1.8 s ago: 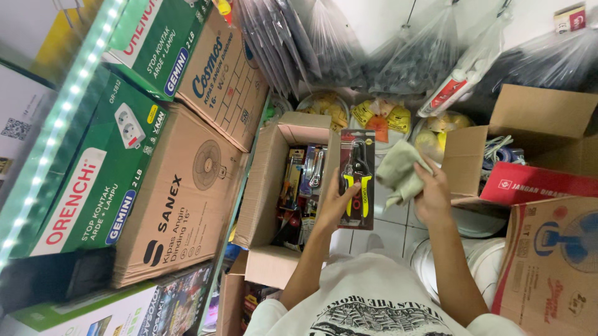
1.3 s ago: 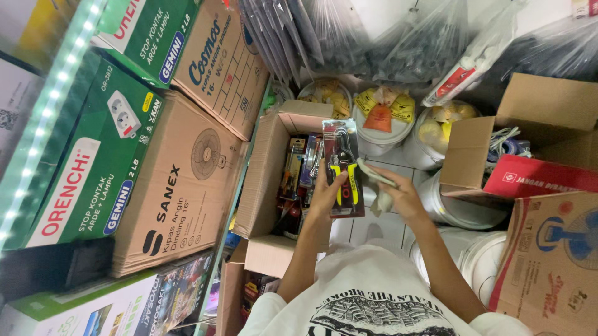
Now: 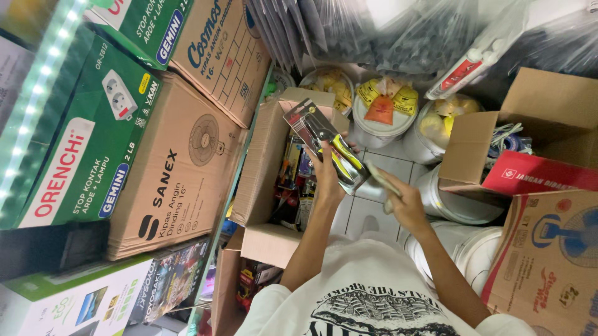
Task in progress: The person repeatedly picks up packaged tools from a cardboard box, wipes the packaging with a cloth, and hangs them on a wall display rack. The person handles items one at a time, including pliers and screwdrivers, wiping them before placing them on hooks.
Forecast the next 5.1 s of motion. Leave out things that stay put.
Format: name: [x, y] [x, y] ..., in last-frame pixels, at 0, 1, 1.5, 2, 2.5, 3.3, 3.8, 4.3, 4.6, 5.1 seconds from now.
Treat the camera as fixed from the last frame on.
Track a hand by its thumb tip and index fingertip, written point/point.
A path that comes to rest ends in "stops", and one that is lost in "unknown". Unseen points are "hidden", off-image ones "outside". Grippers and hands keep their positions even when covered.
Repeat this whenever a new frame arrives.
packaged yellow-handled pliers: [327, 147] [321, 158] [314, 153] [318, 161] [310, 157] [357, 171] [344, 172] [354, 194] [355, 197] [343, 178]
pale green wiping cloth: [383, 183] [391, 170] [345, 176] [394, 168] [363, 184] [360, 146] [402, 147] [371, 142] [372, 152] [384, 165]
left hand: [325, 139]/[320, 130] [314, 153]/[321, 148] [304, 149]/[315, 148] [295, 156]/[325, 148] [292, 149]/[286, 146] [337, 155]/[364, 159] [315, 155]/[358, 155] [368, 193]/[371, 185] [366, 199]/[372, 188] [348, 173]/[339, 151]
right hand: [387, 192]/[381, 173] [399, 168]/[398, 156] [359, 202]/[339, 188] [403, 171]/[403, 157] [364, 191]/[359, 172] [367, 171]/[352, 148] [420, 143]/[417, 129] [393, 157]/[369, 153] [396, 167]/[376, 157] [398, 157]/[389, 150]

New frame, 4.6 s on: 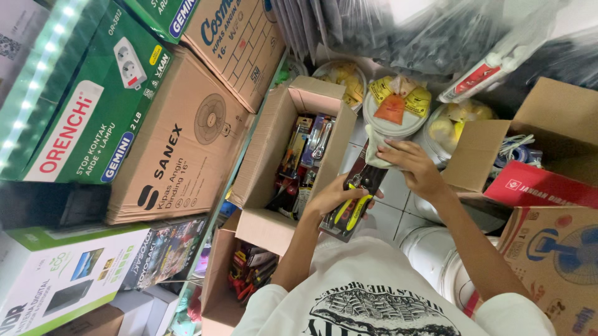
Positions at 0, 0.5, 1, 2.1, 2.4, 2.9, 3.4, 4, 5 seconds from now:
packaged yellow-handled pliers: [356, 191] [345, 171] [359, 168] [336, 166] [351, 174] [332, 161] [334, 157] [320, 146] [323, 144]
pale green wiping cloth: [377, 147] [388, 162] [379, 164] [375, 167] [379, 121] [340, 171] [392, 165] [355, 191] [381, 197]
left hand: [367, 193]/[374, 184] [351, 167]/[344, 144] [371, 170]/[343, 141] [319, 148]/[347, 148] [337, 153]/[361, 154] [311, 144]/[330, 141] [317, 139]/[335, 134] [297, 133]/[310, 125] [307, 139]/[296, 135]
right hand: [400, 164]/[381, 153] [403, 155]/[395, 147] [388, 155]/[379, 147] [390, 163]/[379, 152] [383, 147]/[380, 116] [356, 197]/[337, 174] [399, 165]/[393, 150] [375, 211]/[356, 194] [389, 196]/[379, 180]

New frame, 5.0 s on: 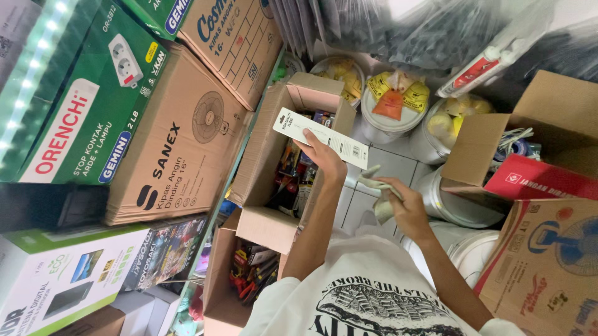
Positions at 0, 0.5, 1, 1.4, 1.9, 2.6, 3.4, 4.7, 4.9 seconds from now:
packaged yellow-handled pliers: [321, 138] [364, 131] [410, 133] [436, 119] [485, 59] outside outside outside outside
pale green wiping cloth: [380, 191] [390, 166] [437, 155] [472, 146] [557, 45] outside hidden hidden hidden
left hand: [305, 133]/[294, 129] [369, 130]/[359, 120] [394, 126]/[398, 116] [423, 103]/[431, 101] [482, 27]/[488, 30] outside unknown
right hand: [388, 190]/[378, 175] [378, 170]/[381, 146] [432, 146]/[424, 143] [472, 115]/[462, 120] [515, 34]/[497, 35] outside unknown

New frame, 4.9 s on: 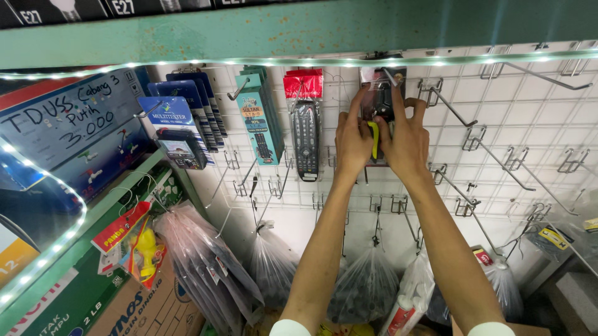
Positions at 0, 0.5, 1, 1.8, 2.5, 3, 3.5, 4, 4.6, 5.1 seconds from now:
packaged yellow-handled pliers: [381, 117] [378, 123] [375, 176] hidden hidden hidden hidden hidden hidden hidden
pale green wiping cloth: hidden hidden [377, 278] outside outside outside outside outside outside outside
left hand: [361, 124]/[362, 86] [366, 160]/[367, 134] [365, 284]/[366, 263] outside outside outside outside outside outside outside
right hand: [379, 120]/[398, 84] [377, 155]/[391, 119] [370, 270]/[373, 247] outside outside outside outside outside outside outside

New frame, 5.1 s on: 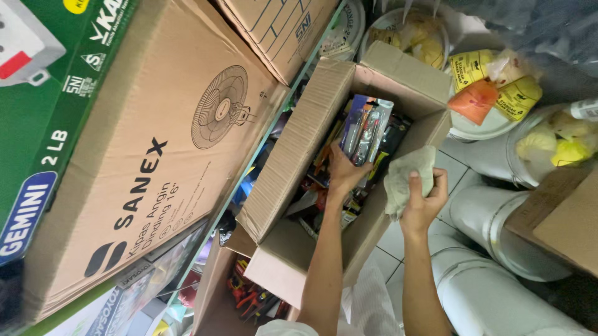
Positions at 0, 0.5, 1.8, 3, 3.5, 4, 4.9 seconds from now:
pale green wiping cloth: [408, 180] [416, 247] outside outside outside outside outside
blue utility knife package: [364, 133] [366, 212] [491, 315] [548, 281] [518, 328] [492, 249] [508, 262]
left hand: [370, 166]/[341, 138] [348, 246]/[373, 208] [498, 322]/[491, 282] [533, 261]/[568, 287] [538, 291]/[551, 288] [493, 212]/[517, 232] [492, 224]/[528, 237]
right hand: [414, 173]/[421, 176] [411, 243]/[420, 241] outside outside outside outside outside/[588, 328]

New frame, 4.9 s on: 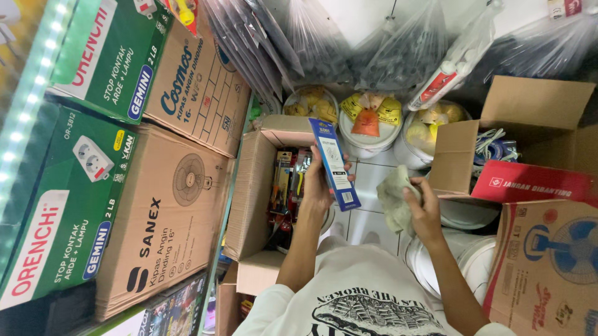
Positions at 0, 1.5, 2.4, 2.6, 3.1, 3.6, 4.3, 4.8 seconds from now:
pale green wiping cloth: [398, 200] [373, 183] [384, 166] [390, 181] [365, 160] [401, 171] [376, 157] [391, 197]
blue utility knife package: [334, 164] [341, 173] [368, 202] [362, 207] [360, 208] [328, 179] [361, 181] [348, 170]
left hand: [310, 149]/[337, 149] [350, 170]/[326, 147] [369, 191]/[360, 161] [366, 192]/[357, 161] [372, 194]/[385, 187] [309, 153]/[348, 161] [344, 159]/[367, 158] [321, 147]/[358, 142]
right hand: [404, 189]/[405, 182] [368, 188]/[370, 178] [380, 171]/[384, 161] [387, 181]/[389, 172] [374, 175]/[369, 163] [409, 165]/[411, 156] [370, 169]/[371, 154] [389, 190]/[384, 184]

